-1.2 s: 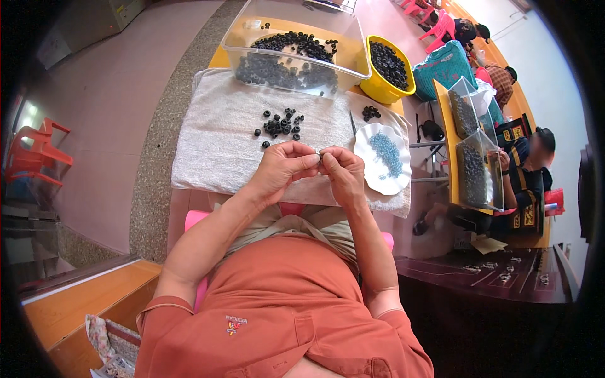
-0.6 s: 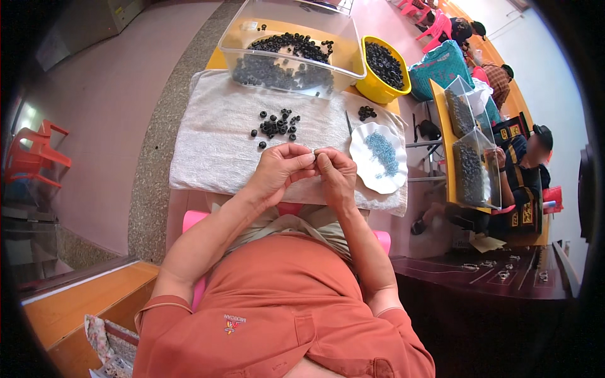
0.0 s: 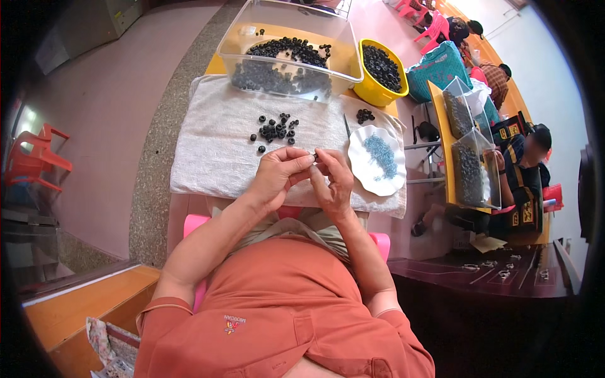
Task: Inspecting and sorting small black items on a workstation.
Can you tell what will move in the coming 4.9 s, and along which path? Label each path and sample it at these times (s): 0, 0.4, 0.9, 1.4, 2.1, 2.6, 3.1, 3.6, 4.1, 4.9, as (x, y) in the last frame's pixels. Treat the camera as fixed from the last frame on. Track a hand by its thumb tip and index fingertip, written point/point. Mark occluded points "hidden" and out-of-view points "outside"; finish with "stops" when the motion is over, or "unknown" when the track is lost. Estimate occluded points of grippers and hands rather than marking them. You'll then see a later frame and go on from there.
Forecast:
small black plastic cap: (315, 158) (317, 161) (317, 160) (319, 162) (326, 158) (402, 94) hidden hidden hidden hidden
left hand: (307, 158)/(306, 155) (310, 163)/(310, 159) (313, 164)/(313, 161) (311, 161)/(313, 159) (306, 153)/(307, 153) (302, 150)/(303, 153) (286, 133)/(288, 135) (274, 125)/(273, 125) (288, 141)/(286, 135) (292, 154)/(291, 146)
right hand: (314, 165)/(317, 151) (314, 168)/(319, 153) (314, 168)/(318, 155) (314, 167)/(322, 154) (320, 164)/(330, 151) (394, 95)/(403, 84) (364, 102)/(364, 95) (317, 154)/(315, 147) (312, 150)/(313, 145) (313, 159)/(313, 152)

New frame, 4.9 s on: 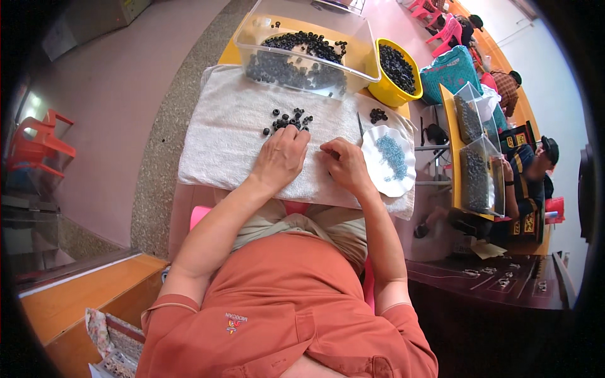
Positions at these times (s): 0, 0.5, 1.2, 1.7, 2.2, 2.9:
small black plastic cap: hidden (305, 139) (318, 149) stops
left hand: (304, 149)/(304, 141) (305, 144)/(307, 136) (314, 151)/(314, 144) (315, 150)/(313, 145) (318, 153)/(315, 148) (315, 152)/(315, 150)

